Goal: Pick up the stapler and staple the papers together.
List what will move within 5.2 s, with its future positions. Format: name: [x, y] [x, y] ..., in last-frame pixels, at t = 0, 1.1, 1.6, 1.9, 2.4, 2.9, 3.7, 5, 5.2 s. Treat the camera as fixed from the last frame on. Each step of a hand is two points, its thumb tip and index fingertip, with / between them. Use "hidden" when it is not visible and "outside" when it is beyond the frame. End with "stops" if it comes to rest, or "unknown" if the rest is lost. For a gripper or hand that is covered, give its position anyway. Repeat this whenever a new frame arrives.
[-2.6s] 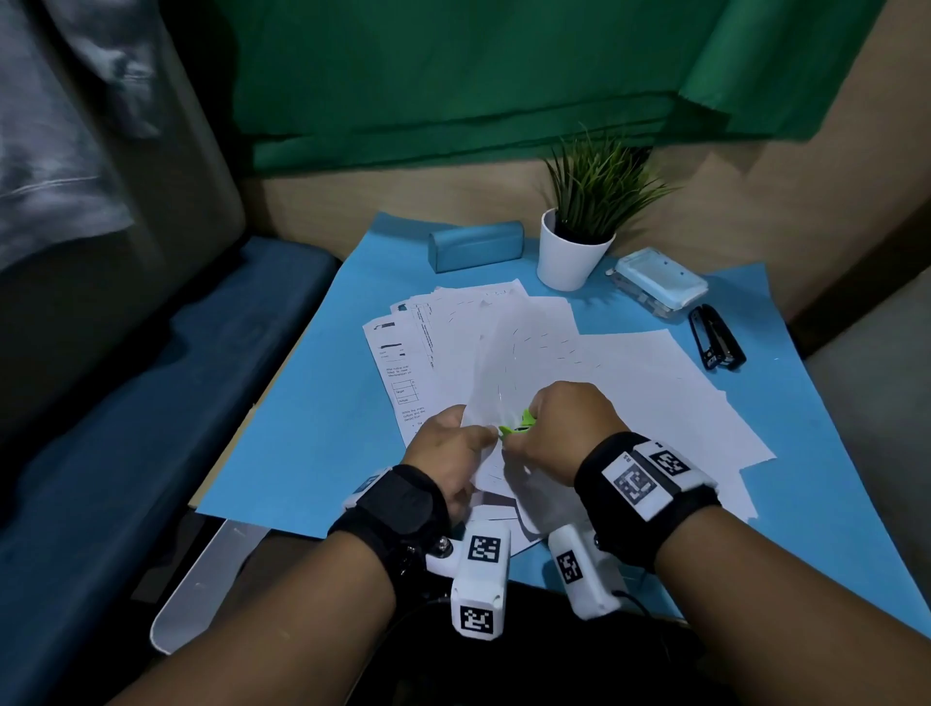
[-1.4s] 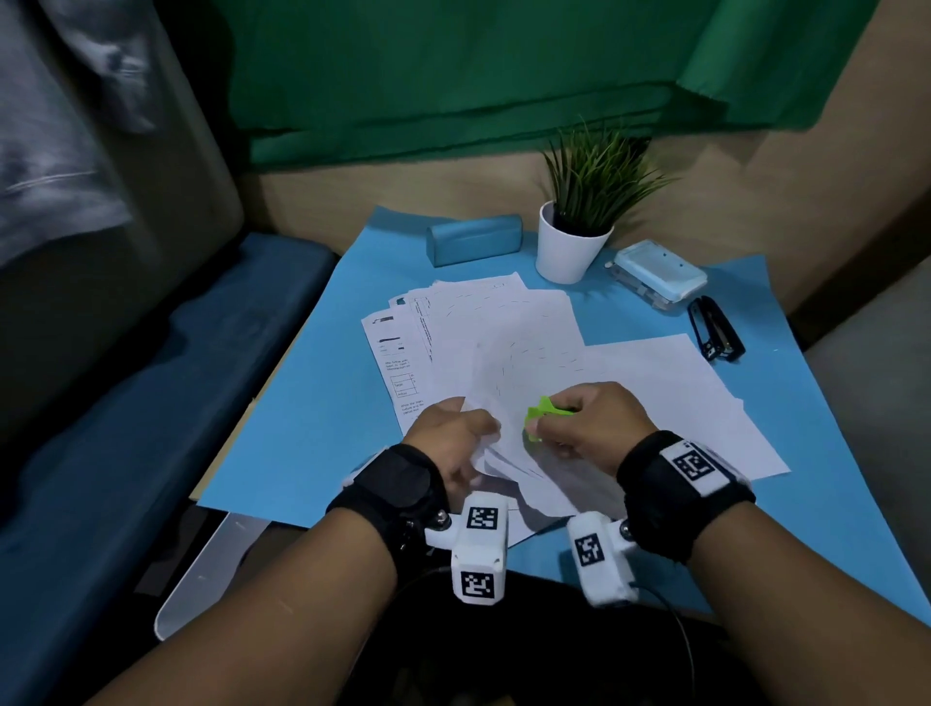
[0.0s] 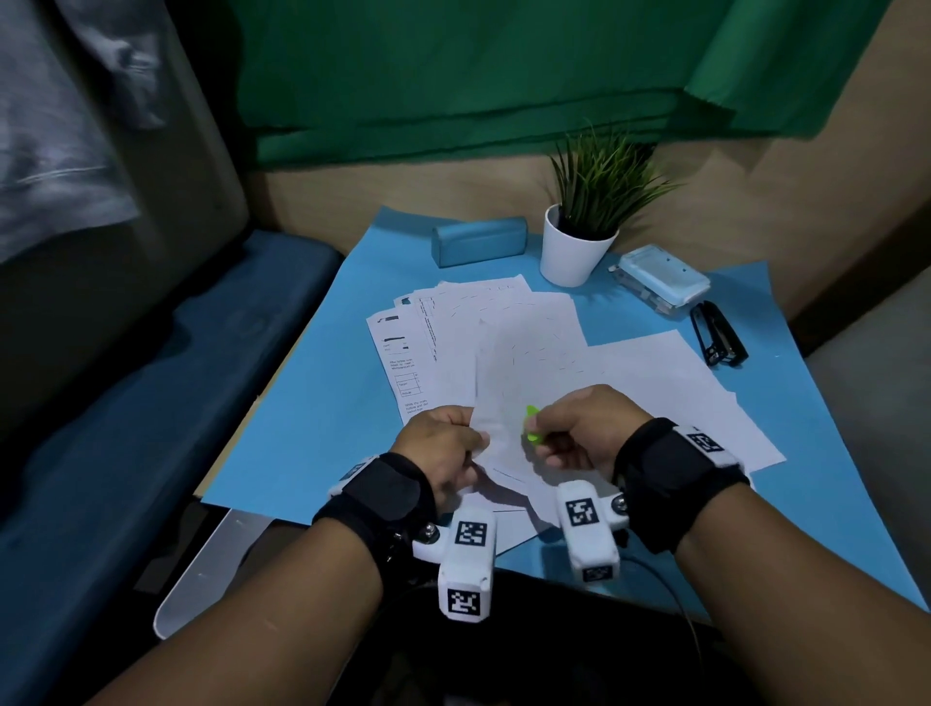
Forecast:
green staple remover: [532, 422] [539, 388] [542, 382] [549, 385] [533, 394] [521, 405] [504, 422] [542, 407] [537, 410]
bunch of white paper sheets: [560, 384] [552, 386] [550, 389] [550, 390] [543, 386] [531, 386] [554, 388] stops
left hand: [481, 444]/[493, 431] [506, 402]/[506, 405] [505, 405]/[495, 410] [507, 412]/[506, 410] [483, 410]/[478, 417] [456, 451]/[459, 436] [475, 462]/[496, 428] [474, 457]/[475, 442] [483, 453]/[495, 429]
right hand: [528, 432]/[535, 433] [528, 408]/[526, 376] [526, 382]/[537, 388] [534, 384]/[541, 392] [519, 411]/[531, 397] [504, 426]/[511, 398] [486, 434]/[518, 433] [541, 406]/[534, 413] [520, 422]/[537, 421]

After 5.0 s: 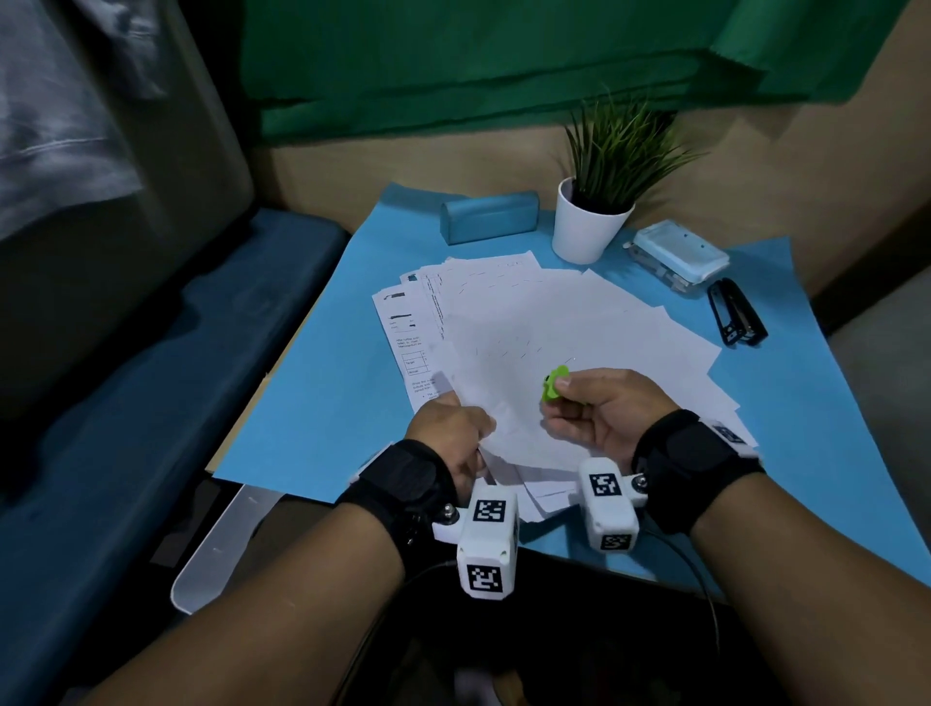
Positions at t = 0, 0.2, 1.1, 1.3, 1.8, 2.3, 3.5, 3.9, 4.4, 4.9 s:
green staple remover: [554, 384] [549, 388] [533, 414] [532, 411] [530, 413] [548, 393] [534, 423] [527, 429] stops
left hand: [485, 434]/[486, 419] [494, 431]/[506, 407] [502, 440]/[514, 419] [502, 440]/[514, 418] [499, 433]/[507, 417] [496, 413]/[487, 414] [509, 418]/[488, 418] [495, 429]/[477, 430] [502, 440]/[474, 439] [501, 441]/[483, 444]
right hand: [554, 384]/[547, 390] [533, 399]/[549, 399] [510, 423]/[537, 426] [513, 424]/[538, 426] [525, 422]/[532, 426] [529, 405]/[546, 406] [517, 443]/[520, 416] [510, 447]/[516, 420] [514, 446]/[546, 443] [510, 447]/[545, 448]

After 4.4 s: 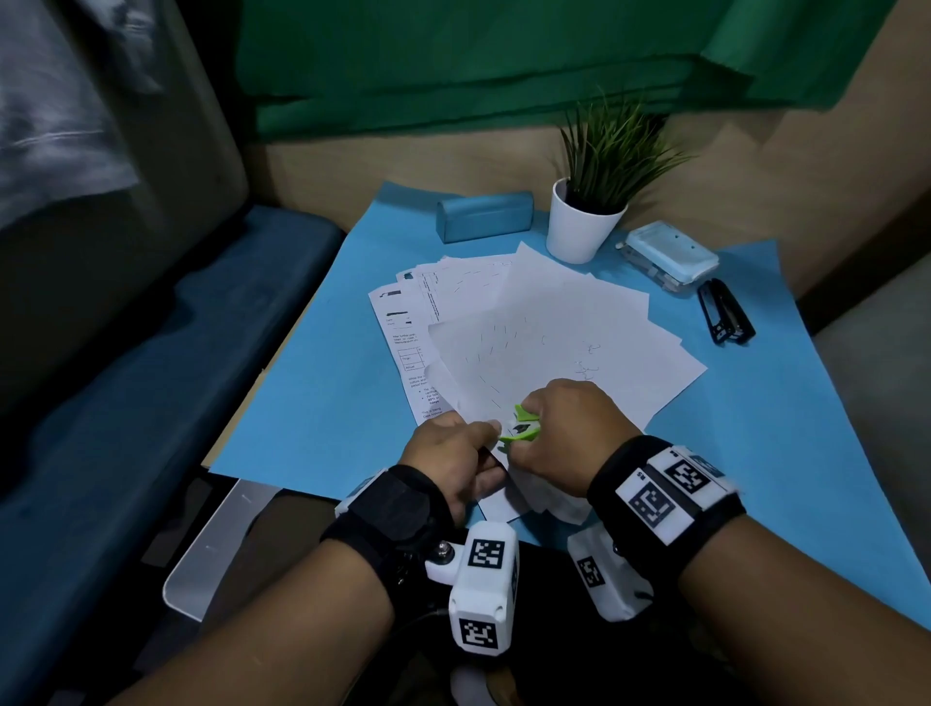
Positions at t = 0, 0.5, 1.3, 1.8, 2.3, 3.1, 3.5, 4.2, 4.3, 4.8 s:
green staple remover: [521, 425] [523, 426] [556, 384] [518, 401] [504, 401] [513, 397] [525, 399] [504, 394] [504, 395] [510, 389]
bunch of white paper sheets: [553, 361] [552, 364] [549, 362] [545, 363] [545, 355] [542, 358] [537, 358] [536, 351] [537, 352] [542, 358]
left hand: [498, 435]/[471, 433] [497, 436]/[480, 439] [489, 405]/[480, 404] [471, 414]/[473, 391] [472, 428]/[479, 409] [465, 425]/[468, 413] [471, 404]/[469, 401] [478, 424]/[487, 397] [478, 425]/[485, 397] [469, 417]/[472, 400]
right hand: [510, 440]/[541, 437] [506, 442]/[541, 442] [544, 394]/[552, 390] [504, 420]/[524, 406] [488, 414]/[516, 406] [504, 410]/[511, 408] [505, 419]/[515, 403] [484, 408]/[505, 387] [483, 406]/[498, 374] [499, 403]/[508, 403]

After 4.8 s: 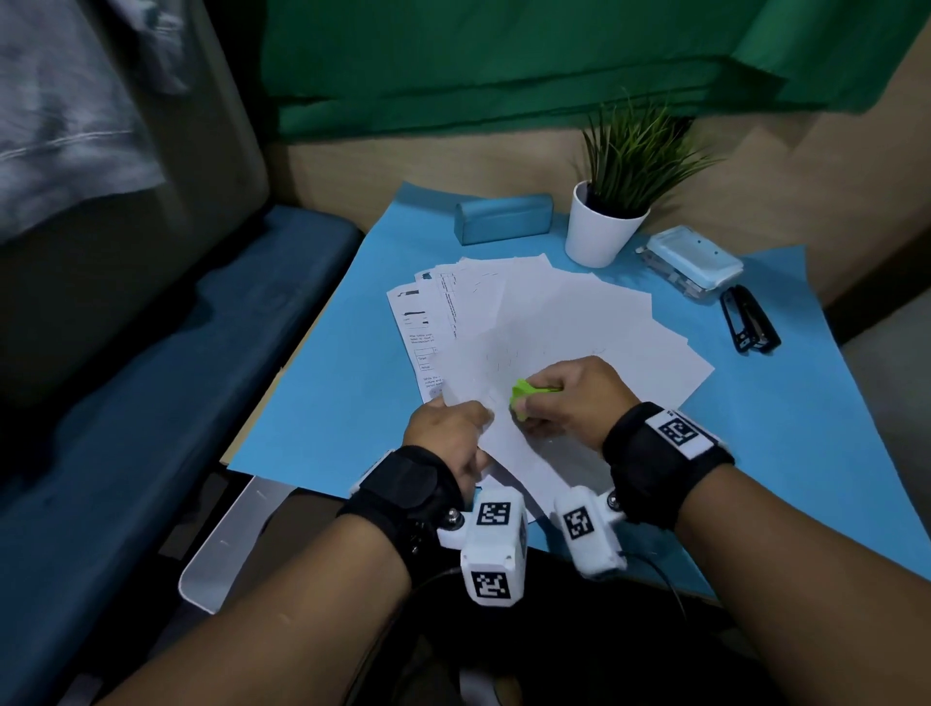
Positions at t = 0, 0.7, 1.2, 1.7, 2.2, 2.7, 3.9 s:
green staple remover: [528, 395] [532, 390] [516, 396] [524, 396] [543, 394] [515, 404] [521, 428]
left hand: [485, 422]/[489, 405] [480, 407]/[490, 402] [496, 425]/[498, 408] [485, 428]/[488, 413] [477, 397]/[476, 402] [489, 409]/[483, 419] [502, 473]/[512, 449]
right hand: [516, 408]/[525, 408] [519, 405]/[528, 387] [498, 409]/[530, 405] [513, 411]/[522, 410] [529, 410]/[539, 399] [495, 424]/[522, 409] [521, 437]/[527, 442]

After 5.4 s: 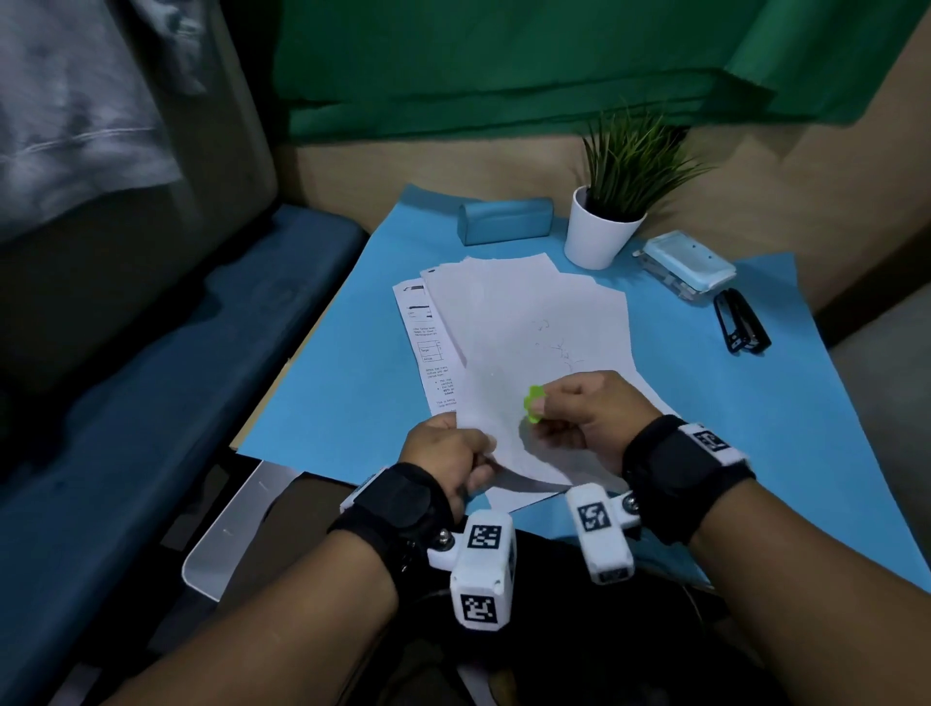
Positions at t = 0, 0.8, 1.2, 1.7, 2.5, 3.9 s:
green staple remover: [534, 405] [524, 413] [522, 413] [524, 409] [549, 407] [510, 412]
left hand: [487, 452]/[487, 442] [490, 441]/[507, 422] [492, 440]/[507, 420] [484, 442]/[502, 424] [491, 394]/[489, 407] [478, 439]/[492, 415]
right hand: [529, 416]/[533, 418] [506, 432]/[542, 426] [504, 424]/[524, 414] [507, 429]/[522, 422] [533, 427]/[544, 408] [486, 422]/[527, 422]

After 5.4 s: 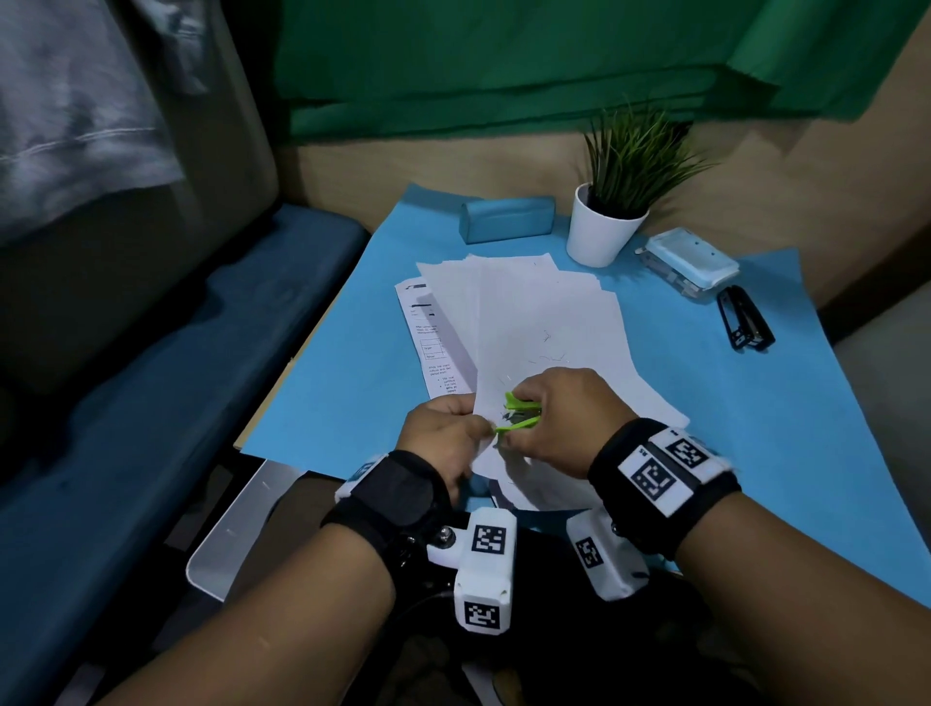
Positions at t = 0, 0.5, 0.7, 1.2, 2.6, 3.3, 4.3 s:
green staple remover: [519, 413] [516, 407] [520, 406] [538, 406] [540, 400] [535, 405] [524, 394]
left hand: [502, 433]/[509, 412] [500, 439]/[506, 413] [498, 437]/[506, 414] [502, 426]/[512, 405] [499, 430]/[506, 412] [493, 457]/[513, 418] [495, 460]/[522, 410]
right hand: [500, 433]/[537, 424] [495, 422]/[526, 423] [501, 423]/[523, 425] [528, 400]/[527, 406] [523, 417]/[536, 401] [525, 421]/[531, 400] [512, 408]/[529, 390]

